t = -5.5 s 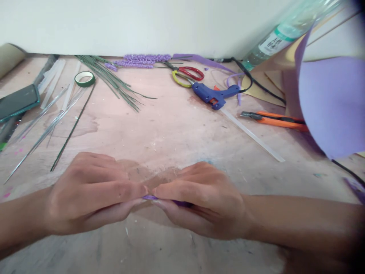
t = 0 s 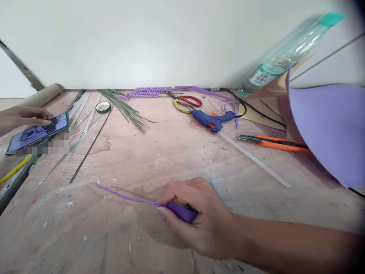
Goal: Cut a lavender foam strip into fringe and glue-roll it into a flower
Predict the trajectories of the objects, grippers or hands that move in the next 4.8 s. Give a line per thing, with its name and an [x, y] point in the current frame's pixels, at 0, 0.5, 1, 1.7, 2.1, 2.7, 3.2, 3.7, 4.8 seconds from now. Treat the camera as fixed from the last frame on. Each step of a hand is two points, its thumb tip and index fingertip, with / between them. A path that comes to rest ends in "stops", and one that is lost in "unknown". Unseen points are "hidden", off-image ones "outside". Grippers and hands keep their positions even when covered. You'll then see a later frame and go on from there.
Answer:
right hand: [162, 207]/[162, 212] [161, 208]/[162, 213] [161, 208]/[163, 211] [158, 216]/[157, 206] [160, 208]/[158, 210] [163, 213]/[162, 213] [159, 204]/[160, 210] [156, 207]/[158, 206] [154, 206]/[154, 194]

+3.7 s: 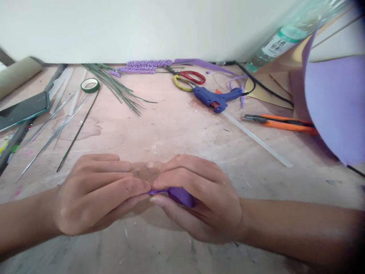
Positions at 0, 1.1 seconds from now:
left hand: [138, 185]/[144, 191] [123, 166]/[126, 167]
right hand: [153, 194]/[156, 194] [151, 193]/[152, 181]

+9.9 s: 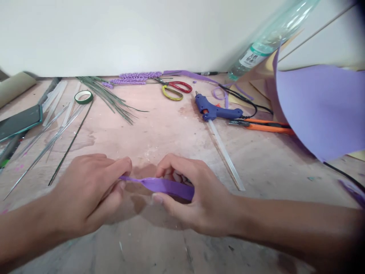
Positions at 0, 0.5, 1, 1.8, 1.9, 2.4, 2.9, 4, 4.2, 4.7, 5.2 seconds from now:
lavender foam strip: [165, 186] [165, 188] [163, 192] [165, 194] [165, 194] [167, 194] [167, 189] [161, 197] stops
left hand: [128, 185]/[125, 191] [144, 188]/[141, 190] [143, 196]/[142, 197] [138, 197]/[145, 195] [138, 197]/[143, 196] [140, 196]/[140, 197] [135, 192]/[139, 198] [134, 193]/[120, 209] [133, 192]/[120, 207] [134, 196]/[124, 210] [134, 196]/[129, 206]
right hand: [157, 194]/[159, 184] [156, 193]/[154, 184] [153, 197]/[145, 186] [152, 198]/[146, 199] [152, 199]/[145, 200] [154, 196]/[148, 200] [160, 187]/[156, 184] [147, 200]/[147, 202] [148, 198]/[149, 203] [150, 203]/[147, 204] [144, 195]/[141, 204]

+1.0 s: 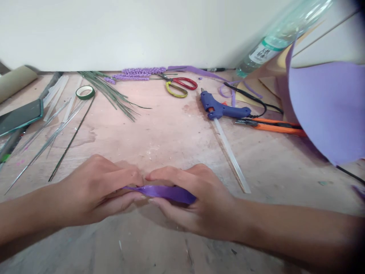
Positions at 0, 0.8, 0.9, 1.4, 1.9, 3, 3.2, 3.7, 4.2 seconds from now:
lavender foam strip: [165, 193] [167, 194] [167, 195] [169, 194] [169, 189] [163, 198] stops
left hand: [144, 196]/[143, 197] [139, 196]/[146, 194] [139, 196]/[144, 195] [141, 196]/[141, 197] [136, 191]/[140, 197] [135, 193]/[120, 208] [134, 191]/[120, 206] [135, 196]/[124, 209] [135, 196]/[129, 205]
right hand: [155, 197]/[147, 185] [153, 198]/[147, 198] [153, 199]/[147, 200] [155, 196]/[149, 199] [162, 188]/[158, 184] [148, 200]/[148, 202] [149, 198]/[150, 204] [151, 203]/[148, 204] [145, 195]/[142, 204]

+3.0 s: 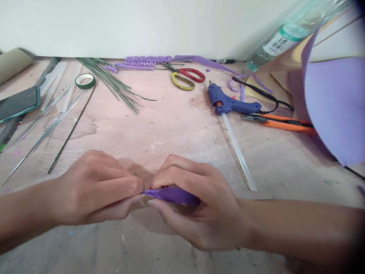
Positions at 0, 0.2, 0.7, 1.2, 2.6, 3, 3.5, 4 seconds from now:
lavender foam strip: [170, 195] [173, 197] [175, 196] [172, 196] [210, 196] [197, 194] [173, 187] [152, 180]
blue hot glue gun: [219, 99] [219, 99] [219, 99] [219, 99] [219, 99] [240, 100] [229, 192] [222, 198]
left hand: [139, 188]/[124, 204] [139, 187]/[124, 201] [139, 192]/[128, 205] [140, 192]/[134, 201] [146, 182]/[138, 193] [144, 177]/[156, 175] unknown
right hand: [154, 196]/[155, 199] [155, 194]/[156, 200] [157, 199]/[154, 201] [151, 191]/[147, 200] [238, 97]/[233, 94] [233, 109]/[232, 90] [209, 188]/[199, 178] [206, 189]/[198, 184]

